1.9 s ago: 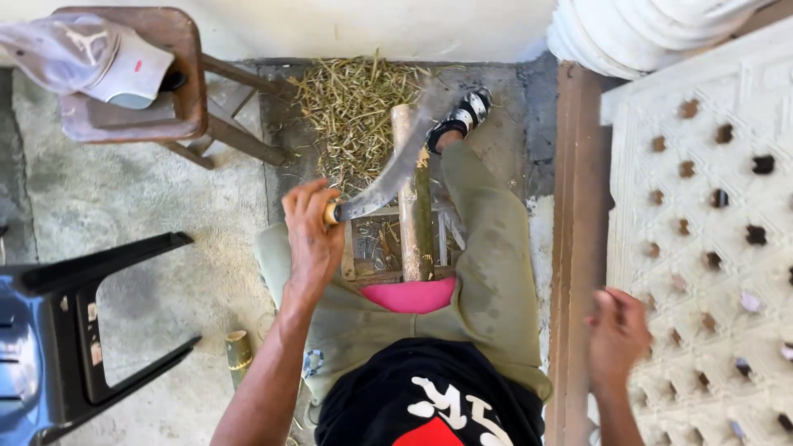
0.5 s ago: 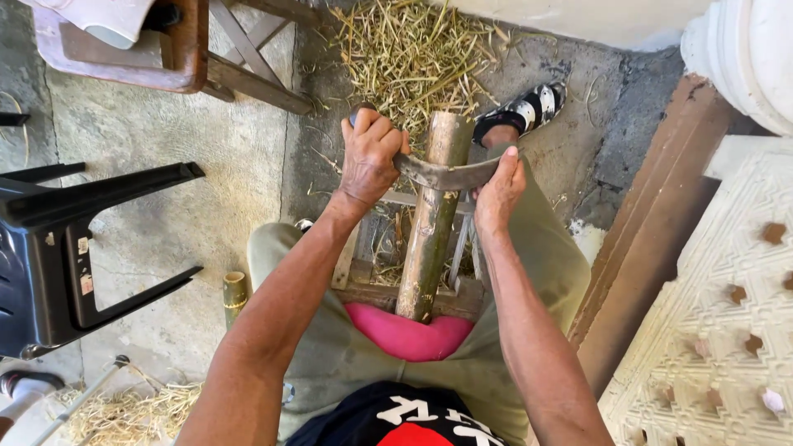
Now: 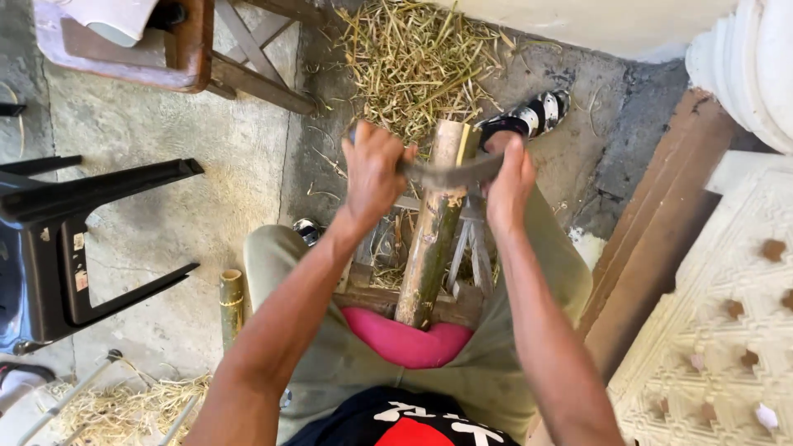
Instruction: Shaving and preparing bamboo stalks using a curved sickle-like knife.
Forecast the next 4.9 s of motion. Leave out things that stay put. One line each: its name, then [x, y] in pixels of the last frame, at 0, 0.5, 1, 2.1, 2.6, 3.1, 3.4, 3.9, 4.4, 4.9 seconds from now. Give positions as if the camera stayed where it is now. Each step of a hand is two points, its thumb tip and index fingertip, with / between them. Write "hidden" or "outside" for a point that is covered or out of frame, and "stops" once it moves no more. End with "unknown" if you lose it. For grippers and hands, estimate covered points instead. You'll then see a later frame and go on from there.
curved sickle-like knife: [440, 176] [456, 77] [448, 108] [442, 142] [440, 157] [436, 159] [439, 151] [442, 137] [431, 101] [426, 132]
left hand: [417, 146]/[401, 159] [425, 49]/[415, 64] [418, 74]/[407, 90] [407, 118]/[401, 137] [406, 136]/[401, 155] [403, 132]/[396, 147] [411, 126]/[402, 133] [415, 114]/[407, 122] [403, 76]/[391, 90] [391, 103]/[385, 117]
right hand: [518, 142]/[498, 154] [534, 49]/[516, 73] [528, 56]/[511, 75] [507, 81]/[492, 102] [502, 98]/[488, 117] [506, 109]/[489, 125] [512, 116]/[497, 131] [514, 124]/[496, 138] [500, 100]/[482, 115] [500, 109]/[482, 121]

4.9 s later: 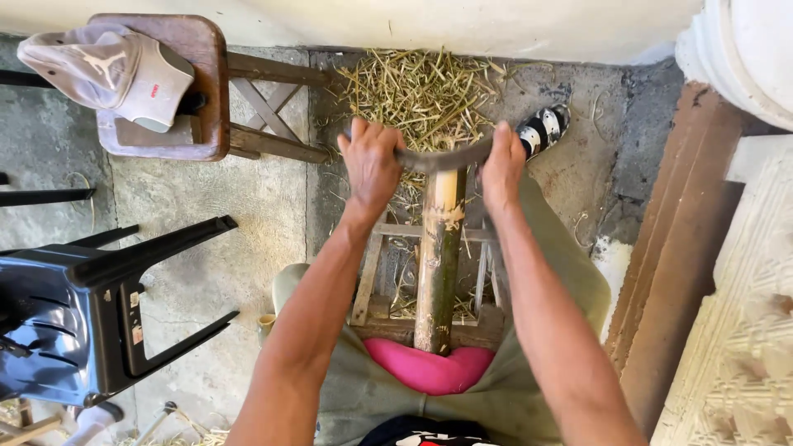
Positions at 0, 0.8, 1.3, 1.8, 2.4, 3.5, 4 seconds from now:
curved sickle-like knife: [434, 162] [376, 197] [436, 225] [443, 175] [434, 182] [428, 209] [433, 190]
partly shaved bamboo stalk: [440, 251] [441, 275] stops
left hand: [397, 139]/[394, 153] [354, 209]/[347, 225] [402, 198]/[391, 209] [405, 148]/[398, 163] [398, 147]/[393, 163] [396, 178]/[389, 191] [398, 163]/[392, 176]
right hand: [504, 132]/[488, 146] [443, 253]/[444, 223] [512, 190]/[492, 204] [514, 127]/[499, 147] [509, 138]/[493, 154] [499, 172]/[484, 188] [502, 160]/[485, 176]

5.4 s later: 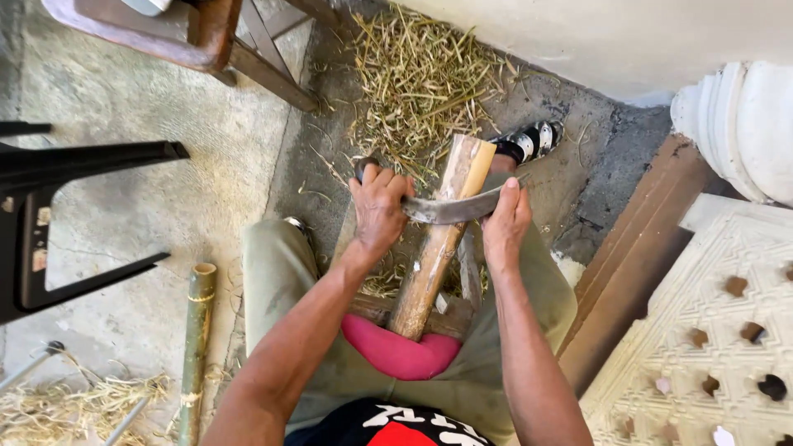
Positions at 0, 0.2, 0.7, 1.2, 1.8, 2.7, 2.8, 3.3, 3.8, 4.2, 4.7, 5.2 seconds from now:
curved sickle-like knife: [444, 212] [452, 182] [447, 209] [453, 219] [462, 185] [412, 166] [411, 175] [403, 225] [419, 230] [432, 196] [419, 220] [413, 234]
partly shaved bamboo stalk: [440, 238] [440, 238] [440, 238] [440, 238] [440, 238] [431, 265] [431, 260] [432, 270] [411, 268] stops
left hand: [415, 180]/[408, 191] [422, 151]/[419, 162] [412, 181]/[410, 191] [420, 193]/[418, 203] [429, 163]/[425, 172] [431, 210]/[427, 219] [428, 222]/[427, 230] [411, 238]/[407, 253] [403, 205]/[384, 210] [416, 150]/[402, 162] [399, 180]/[387, 189] [393, 193]/[387, 200]
right hand: [516, 179]/[497, 189] [528, 144]/[510, 161] [518, 170]/[500, 181] [523, 182]/[506, 193] [533, 135]/[517, 155] [442, 192]/[485, 179] [429, 199]/[476, 178] [449, 227]/[443, 209] [499, 219]/[475, 221] [520, 184]/[499, 184] [498, 209]/[479, 213] [489, 221]/[471, 225]

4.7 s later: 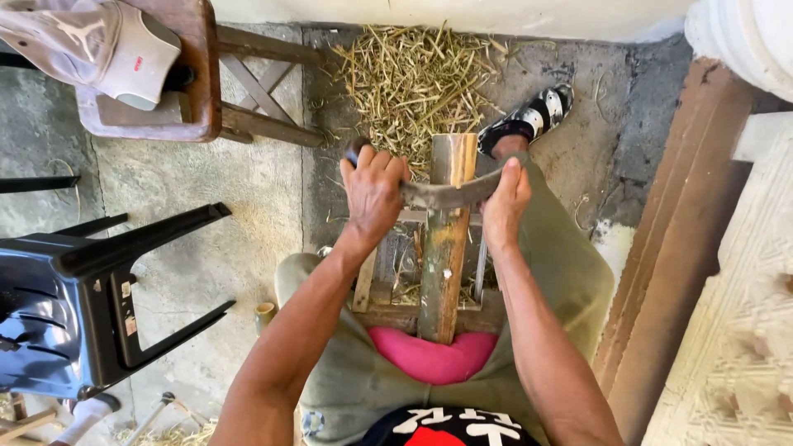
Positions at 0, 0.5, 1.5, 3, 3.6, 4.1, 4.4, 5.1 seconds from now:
curved sickle-like knife: [439, 197] [438, 214] [449, 172] [441, 179] [441, 152] [436, 162] [437, 190] [440, 190]
left hand: [407, 163]/[399, 175] [406, 179]/[402, 187] [423, 145]/[412, 158] [408, 161]/[406, 174] [409, 145]/[409, 156] [401, 159]/[403, 168] [406, 176]/[405, 186] [407, 172]/[408, 192]
right hand: [515, 162]/[497, 175] [510, 179]/[495, 190] [521, 142]/[505, 156] [511, 127]/[497, 146] [512, 101]/[500, 124] [491, 99]/[483, 120] [488, 121]/[485, 144] [495, 125]/[492, 146]

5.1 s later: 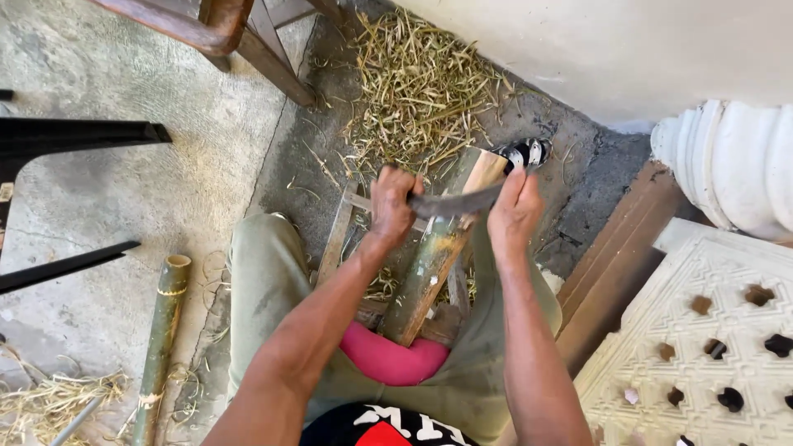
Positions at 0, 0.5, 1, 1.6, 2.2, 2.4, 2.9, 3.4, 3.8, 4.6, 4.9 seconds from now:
curved sickle-like knife: [447, 206] [448, 206] [413, 195] [398, 232] [439, 206] [441, 198] [430, 229] [427, 229] [444, 207] [446, 188] [437, 201]
partly shaved bamboo stalk: [441, 248] [441, 248] [435, 267] [429, 268] [431, 241] stops
left hand: [422, 179]/[416, 197] [420, 184]/[415, 197] [427, 234]/[425, 242] [408, 243]/[402, 256] [421, 176]/[410, 183] [422, 163]/[416, 171] [413, 192]/[408, 197] [414, 192]/[409, 197] [426, 174]/[420, 181] [427, 159]/[422, 167] [418, 171]/[410, 182]
right hand: [519, 171]/[507, 187] [518, 157]/[506, 180] [432, 210]/[481, 198] [442, 232]/[447, 216] [500, 194]/[484, 204] [507, 186]/[492, 192] [495, 222]/[479, 229] [491, 225]/[475, 228] [504, 201]/[488, 207] [517, 167]/[497, 174] [504, 175]/[489, 186]

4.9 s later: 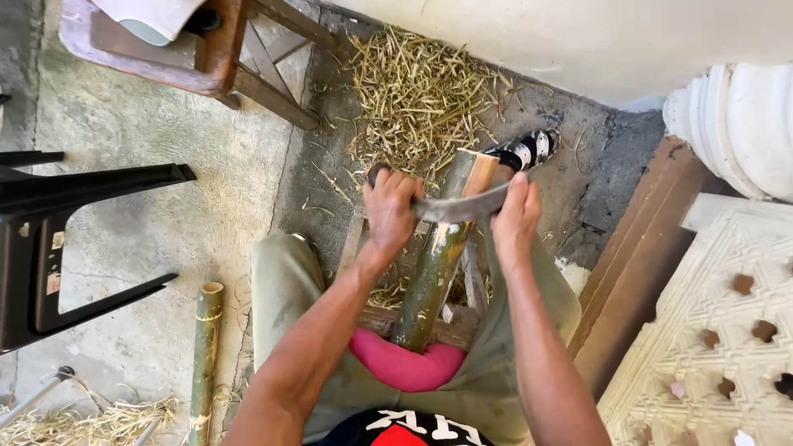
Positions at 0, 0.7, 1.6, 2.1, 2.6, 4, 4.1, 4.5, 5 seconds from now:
curved sickle-like knife: [450, 209] [449, 151] [440, 177] [405, 150] [391, 198] [418, 198] [415, 202] [416, 188] [415, 187]
partly shaved bamboo stalk: [442, 251] [442, 251] [442, 251] [424, 235] [426, 236] [399, 279] stops
left hand: [422, 177]/[416, 191] [422, 138]/[418, 150] [408, 146]/[402, 157] [414, 187]/[409, 196] [411, 226]/[416, 236] [393, 168]/[387, 176] [392, 173]/[385, 181] [386, 159]/[386, 167] [391, 161]/[385, 173]
right hand: [525, 169]/[508, 183] [522, 105]/[509, 124] [512, 138]/[496, 149] [443, 157]/[472, 151] [433, 192]/[465, 174] [495, 180]/[479, 190] [490, 185]/[476, 196] [490, 161]/[476, 173] [487, 173]/[472, 180]

